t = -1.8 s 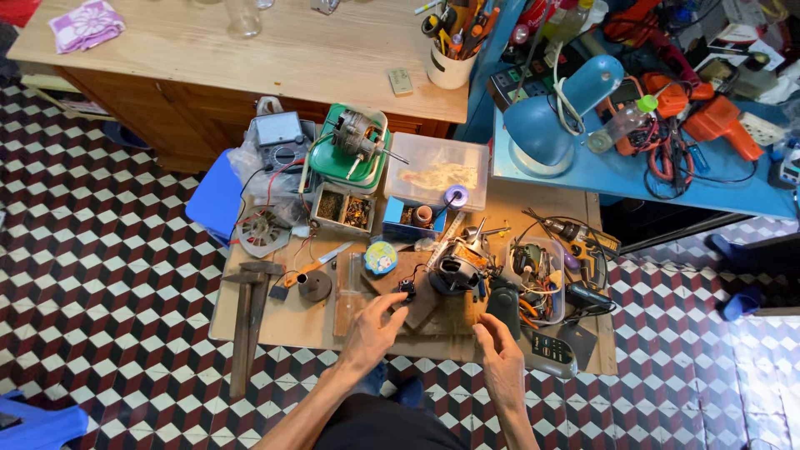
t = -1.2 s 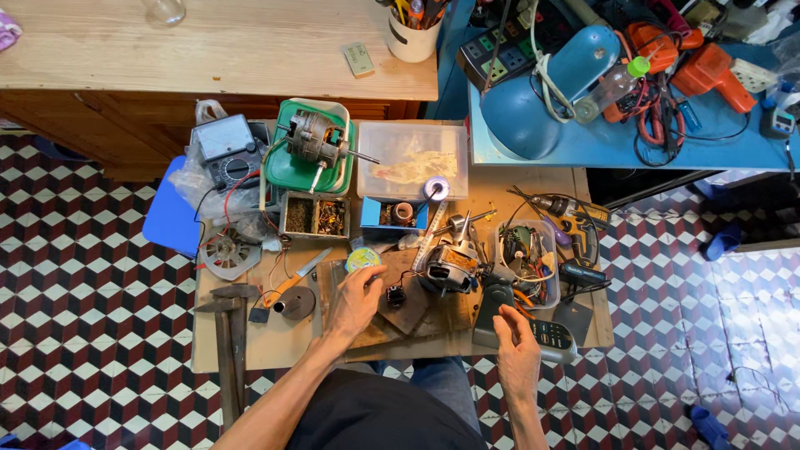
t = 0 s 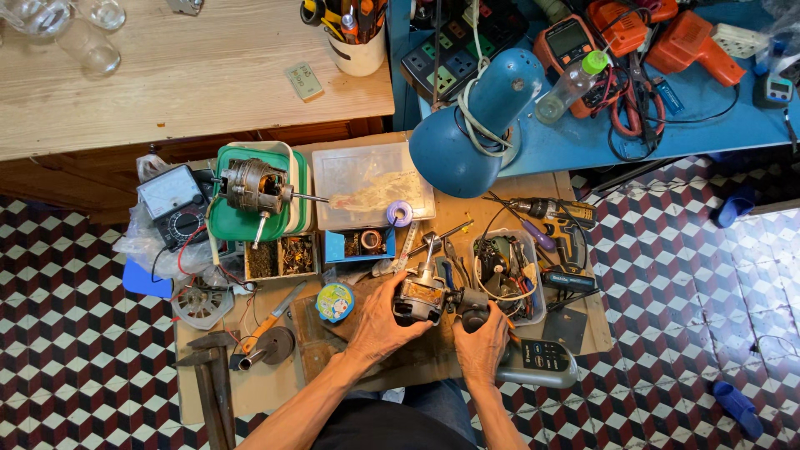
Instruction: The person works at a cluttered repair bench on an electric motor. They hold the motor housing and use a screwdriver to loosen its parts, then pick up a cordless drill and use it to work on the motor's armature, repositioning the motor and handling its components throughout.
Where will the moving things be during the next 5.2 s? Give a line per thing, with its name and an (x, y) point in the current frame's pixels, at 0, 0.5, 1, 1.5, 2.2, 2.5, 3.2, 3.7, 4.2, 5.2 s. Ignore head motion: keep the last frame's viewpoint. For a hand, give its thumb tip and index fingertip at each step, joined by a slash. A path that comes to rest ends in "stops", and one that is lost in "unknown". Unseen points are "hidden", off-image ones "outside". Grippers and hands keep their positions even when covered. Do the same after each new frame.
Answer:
electric fan motor with attached grey stand: (422, 297) (417, 326) (424, 331) (419, 300) (421, 311) (423, 312) (419, 323) (415, 306) (420, 301) (425, 307)
left hand: (429, 327)/(402, 270) (423, 350)/(394, 299) (429, 329)/(399, 322) (400, 282)/(384, 311) (413, 339)/(387, 289) (423, 343)/(398, 281) (392, 314)/(413, 321) (411, 323)/(405, 305) (413, 316)/(408, 313) (420, 324)/(406, 312)
right hand: (460, 319)/(491, 300) (469, 362)/(500, 330) (472, 368)/(491, 344) (467, 318)/(484, 296) (465, 318)/(480, 287) (472, 325)/(484, 295) (469, 327)/(481, 292) (461, 313)/(471, 280) (465, 302)/(472, 271) (471, 286)/(469, 256)

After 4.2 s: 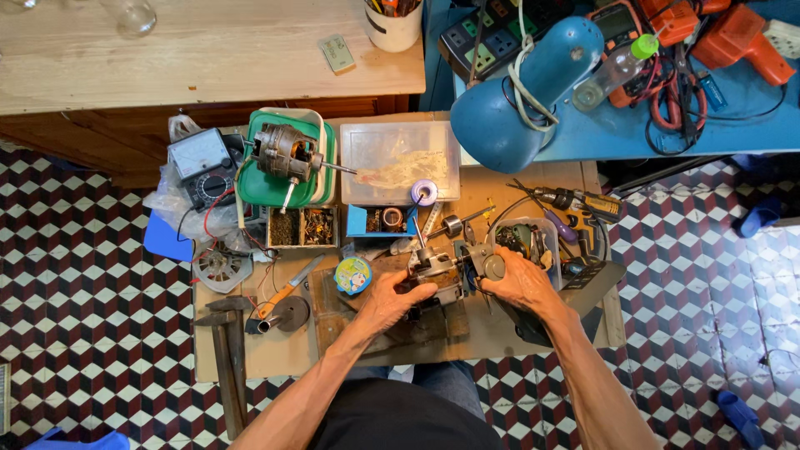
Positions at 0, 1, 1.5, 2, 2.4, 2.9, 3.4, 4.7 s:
left hand: (432, 290)/(425, 288) (440, 298)/(424, 286) (413, 274)/(404, 264) (420, 231)/(429, 238) (420, 236)/(423, 243) (422, 243)/(420, 251) (418, 239)/(416, 245) (419, 261)/(422, 257)
right hand: (484, 282)/(492, 253) (491, 267)/(491, 237) (496, 267)/(507, 237) (432, 301)/(475, 264) (430, 304)/(470, 268) stops

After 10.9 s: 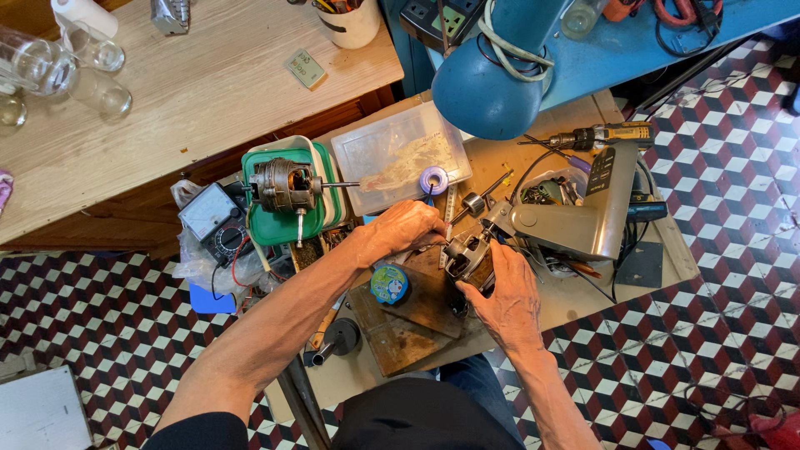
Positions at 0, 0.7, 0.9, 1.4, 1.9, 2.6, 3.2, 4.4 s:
left hand: (438, 243)/(444, 238) (440, 242)/(444, 237) (439, 241)/(443, 238) (440, 242)/(445, 237) (439, 242)/(445, 237) (440, 245)/(442, 241) (434, 247)/(436, 243) (425, 252)/(428, 244)
right hand: (461, 287)/(497, 240) (463, 286)/(498, 239) (462, 287)/(497, 240) (463, 286)/(499, 238) (462, 287)/(499, 239) (519, 294)/(553, 255) (524, 356)/(537, 342) (498, 381)/(509, 365)

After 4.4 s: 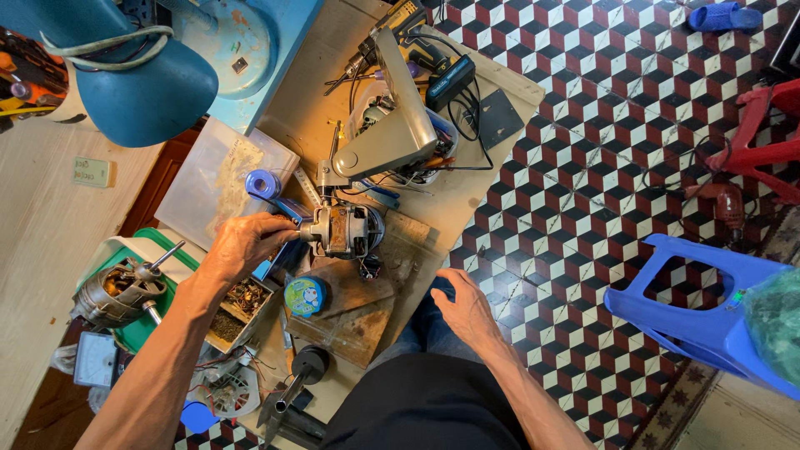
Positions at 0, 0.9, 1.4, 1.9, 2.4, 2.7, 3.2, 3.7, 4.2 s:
right hand: (435, 292)/(440, 272) (346, 291)/(348, 237) (341, 286)/(347, 233) stops

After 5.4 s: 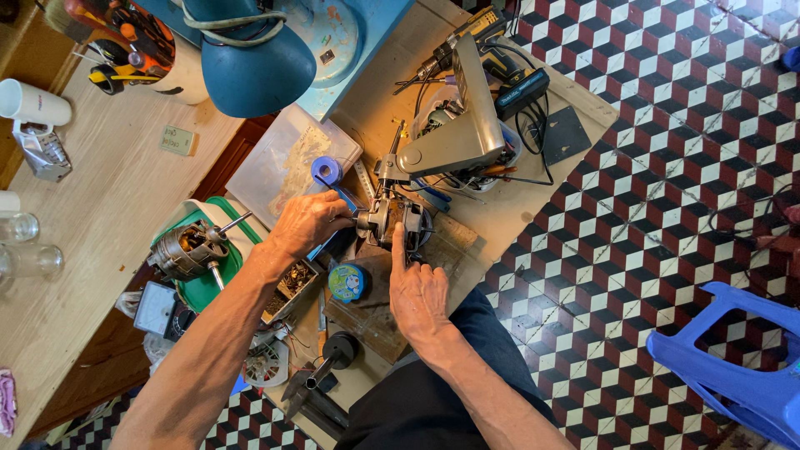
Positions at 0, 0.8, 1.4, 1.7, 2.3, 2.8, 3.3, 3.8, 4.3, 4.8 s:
electric fan motor with attached grey stand: (395, 224) (390, 227) (383, 230) (381, 229) (382, 231) (382, 230) (373, 232) (370, 232) (373, 225) (387, 224)
left hand: (350, 224)/(346, 216) (343, 228)/(338, 219) (337, 228)/(337, 222) (334, 229)/(330, 224) (334, 230)/(332, 224) (339, 230)/(327, 220) (337, 231)/(327, 227) (332, 234)/(332, 215) (323, 209)/(328, 215) (331, 208)/(341, 219)
right hand: (405, 280)/(405, 227) (393, 286)/(395, 230) (380, 288)/(387, 232) (378, 291)/(385, 233) (380, 297)/(384, 237) (378, 290)/(386, 235) (392, 316)/(407, 266) (457, 337)/(462, 305) (527, 336)/(535, 307) (516, 329)/(523, 307)

